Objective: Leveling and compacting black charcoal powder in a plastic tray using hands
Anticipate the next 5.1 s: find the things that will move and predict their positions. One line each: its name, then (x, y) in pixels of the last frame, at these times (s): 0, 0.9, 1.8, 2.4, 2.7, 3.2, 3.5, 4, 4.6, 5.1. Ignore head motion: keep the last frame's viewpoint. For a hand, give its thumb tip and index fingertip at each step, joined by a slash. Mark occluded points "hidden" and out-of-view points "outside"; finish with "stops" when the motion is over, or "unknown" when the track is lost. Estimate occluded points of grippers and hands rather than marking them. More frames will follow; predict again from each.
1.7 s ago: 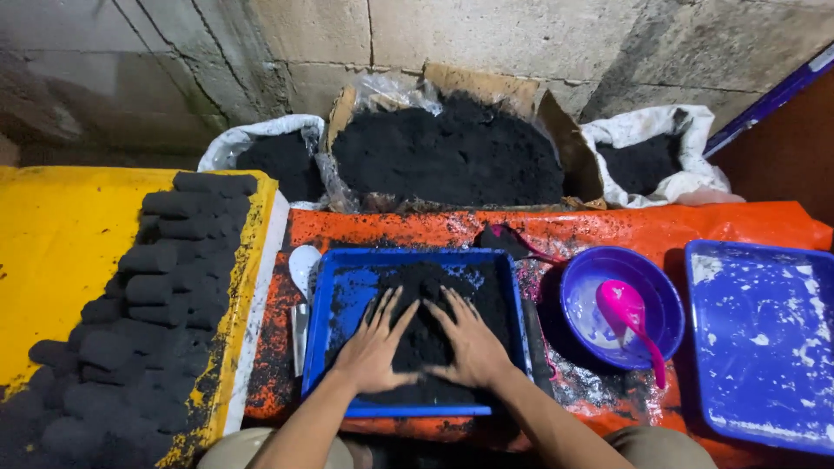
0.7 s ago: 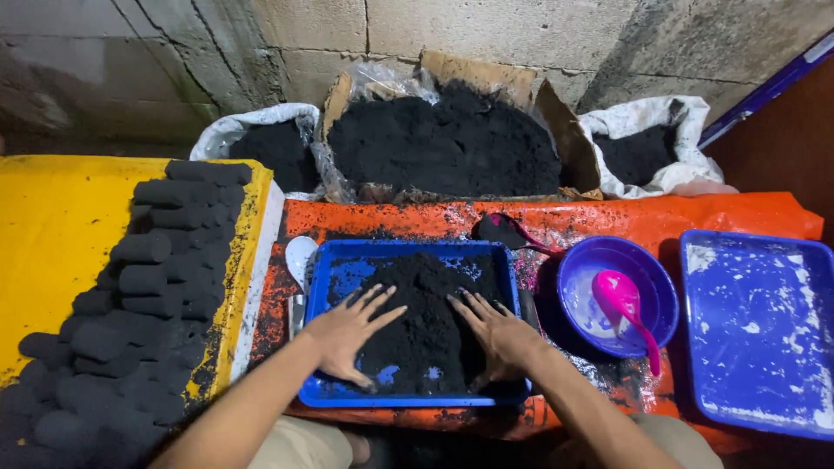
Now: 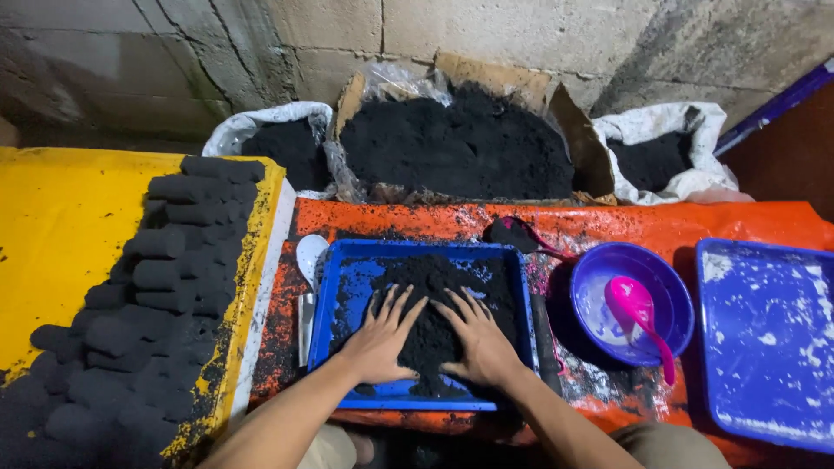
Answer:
left hand: (422, 380)/(425, 298) (407, 308)/(403, 293) (408, 290)/(411, 266) (418, 281)/(409, 274) (401, 295)/(407, 272) (403, 291)/(403, 267) (406, 288)/(405, 269) (407, 277)/(410, 252) (419, 307)/(416, 272) (410, 346)/(429, 292)
right hand: (437, 372)/(435, 301) (487, 321)/(474, 293) (466, 307)/(467, 278) (473, 305)/(467, 281) (462, 296)/(461, 281) (464, 302)/(457, 264) (476, 299)/(471, 274) (474, 294)/(468, 268) (433, 347)/(445, 271) (444, 322)/(432, 302)

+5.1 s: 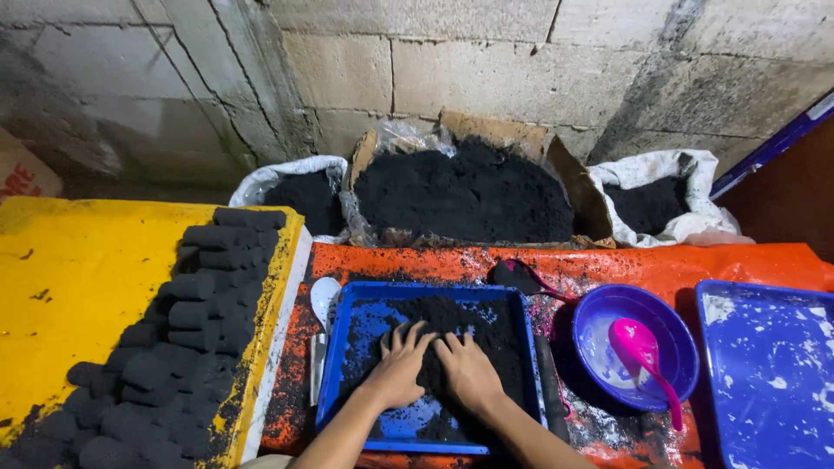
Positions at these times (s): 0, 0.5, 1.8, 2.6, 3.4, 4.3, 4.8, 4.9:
black charcoal powder mound: (437, 360) (447, 366) (443, 350) (444, 367) (452, 367) (441, 359) (436, 365) (438, 368)
left hand: (417, 386)/(435, 333) (420, 378)/(423, 358) (436, 368)/(425, 357) (452, 415)/(425, 342) (439, 368)/(430, 363) (424, 386)/(429, 351) (437, 417)/(409, 343) (442, 427)/(424, 342)
right hand: (450, 362)/(438, 343) (467, 365)/(476, 357) (455, 374)/(464, 331) (465, 357)/(471, 355) (467, 376)/(470, 331) (462, 381)/(452, 363) (438, 418)/(446, 342) (450, 432)/(444, 352)

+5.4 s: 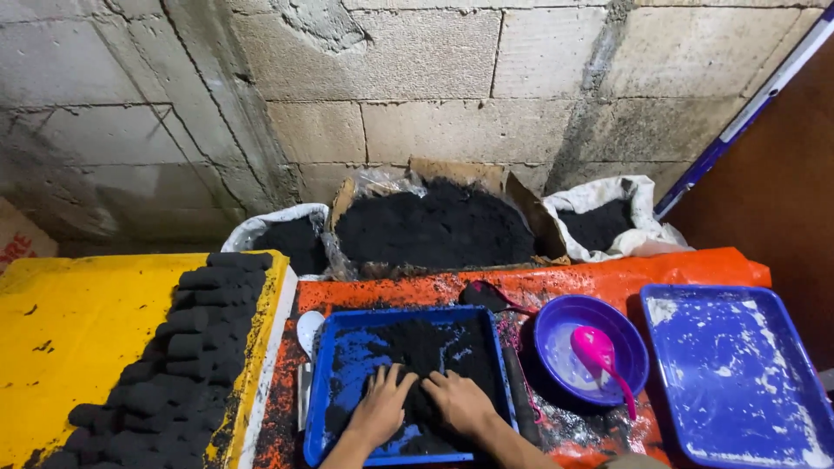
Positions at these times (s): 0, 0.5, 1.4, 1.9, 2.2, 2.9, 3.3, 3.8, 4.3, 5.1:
left hand: (399, 407)/(415, 378) (417, 387)/(400, 385) (418, 370)/(411, 348) (409, 361)/(394, 368) (387, 376)/(382, 351) (428, 420)/(414, 368) (418, 408)/(416, 374) (405, 376)/(391, 376) (399, 360)/(395, 355) (428, 420)/(423, 357)
right hand: (434, 402)/(427, 387) (438, 371)/(441, 350) (443, 360)/(440, 353) (458, 356)/(453, 346) (398, 435)/(408, 351) (427, 415)/(433, 363) (435, 399)/(429, 373) (430, 379)/(438, 371) (438, 358)/(442, 349) (435, 421)/(432, 351)

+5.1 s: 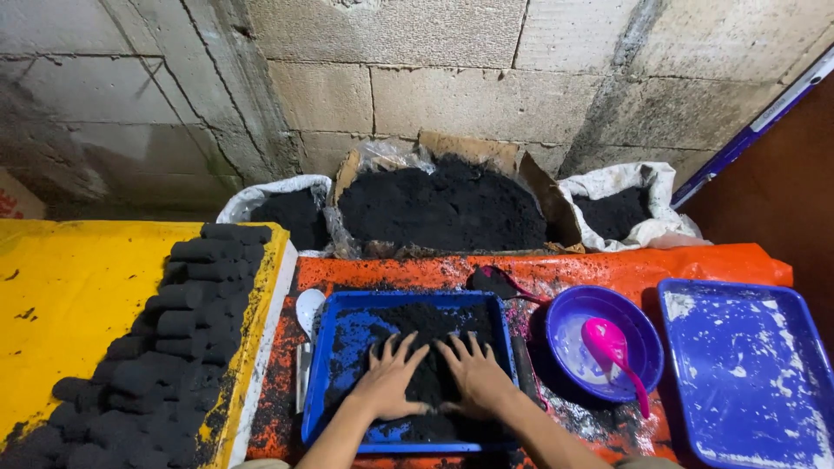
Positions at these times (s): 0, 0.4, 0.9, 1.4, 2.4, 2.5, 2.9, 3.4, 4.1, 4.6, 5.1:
left hand: (432, 412)/(428, 345) (410, 384)/(420, 353) (397, 348)/(384, 331) (418, 369)/(420, 342) (395, 385)/(411, 369) (417, 386)/(410, 364) (404, 375)/(408, 332) (418, 352)/(410, 348) (411, 408)/(411, 325) (422, 394)/(420, 342) (421, 392)/(422, 345)
right hand: (438, 411)/(438, 339) (448, 377)/(435, 354) (423, 356)/(445, 310) (423, 383)/(420, 379) (447, 381)/(449, 374) (437, 379)/(451, 368) (475, 361)/(460, 342) (467, 346)/(464, 344) (443, 399)/(448, 331) (436, 389)/(432, 354) (435, 386)/(434, 357)

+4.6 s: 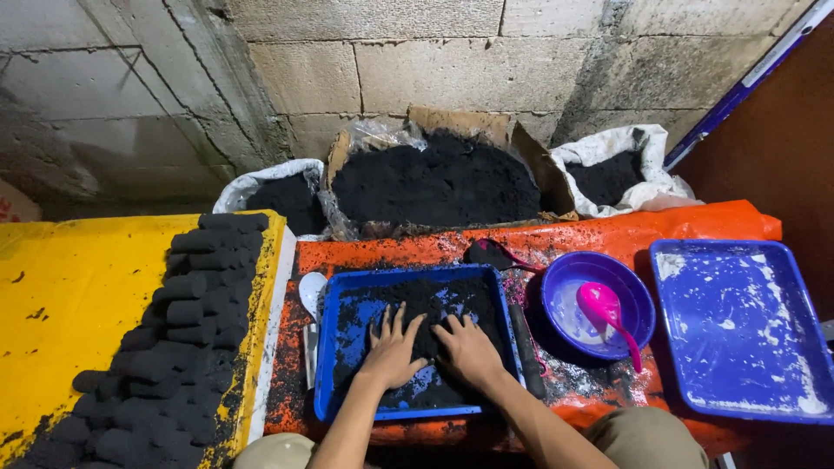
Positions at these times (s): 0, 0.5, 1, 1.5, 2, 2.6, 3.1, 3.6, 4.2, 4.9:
left hand: (427, 362)/(422, 314) (426, 360)/(424, 317) (415, 341)/(413, 329) (402, 325)/(403, 294) (411, 306)/(403, 315) (408, 314)/(402, 301) (407, 401)/(376, 331) (426, 364)/(424, 325) (422, 331)/(412, 330) (400, 319)/(398, 297)
right hand: (440, 357)/(435, 325) (439, 354)/(437, 328) (450, 338)/(452, 333) (452, 318)/(453, 301) (451, 304)/(458, 309) (403, 395)/(408, 319) (436, 344)/(434, 326) (445, 364)/(446, 333) (441, 337)/(441, 316) (456, 320)/(453, 293)

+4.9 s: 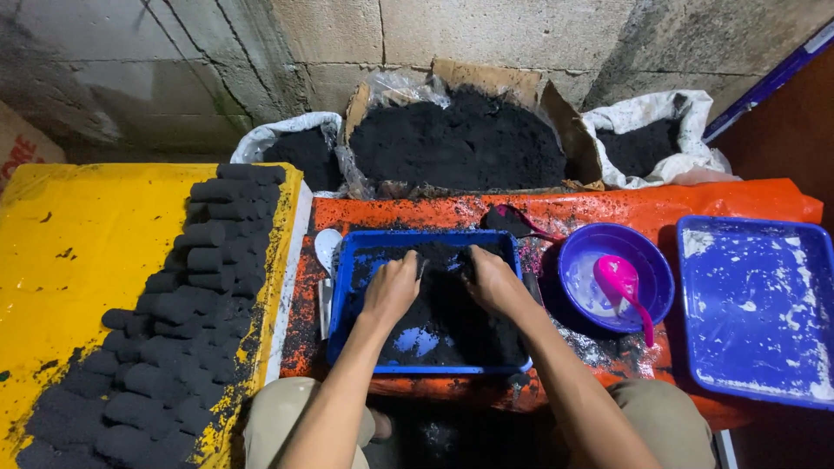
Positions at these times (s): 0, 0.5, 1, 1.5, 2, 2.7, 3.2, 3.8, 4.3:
left hand: (412, 280)/(412, 259) (422, 280)/(425, 253) (421, 269)/(419, 254) (411, 274)/(418, 256) (423, 273)/(415, 242) (424, 256)/(410, 263) (413, 273)/(417, 263) (476, 338)/(441, 267) (450, 325)/(459, 292)
right hand: (468, 285)/(467, 258) (469, 274)/(469, 256) (473, 263)/(477, 265) (473, 284)/(469, 260) (457, 276)/(465, 256) (447, 302)/(450, 294) (463, 288)/(463, 265) (474, 281)/(473, 262) (480, 277)/(485, 271)

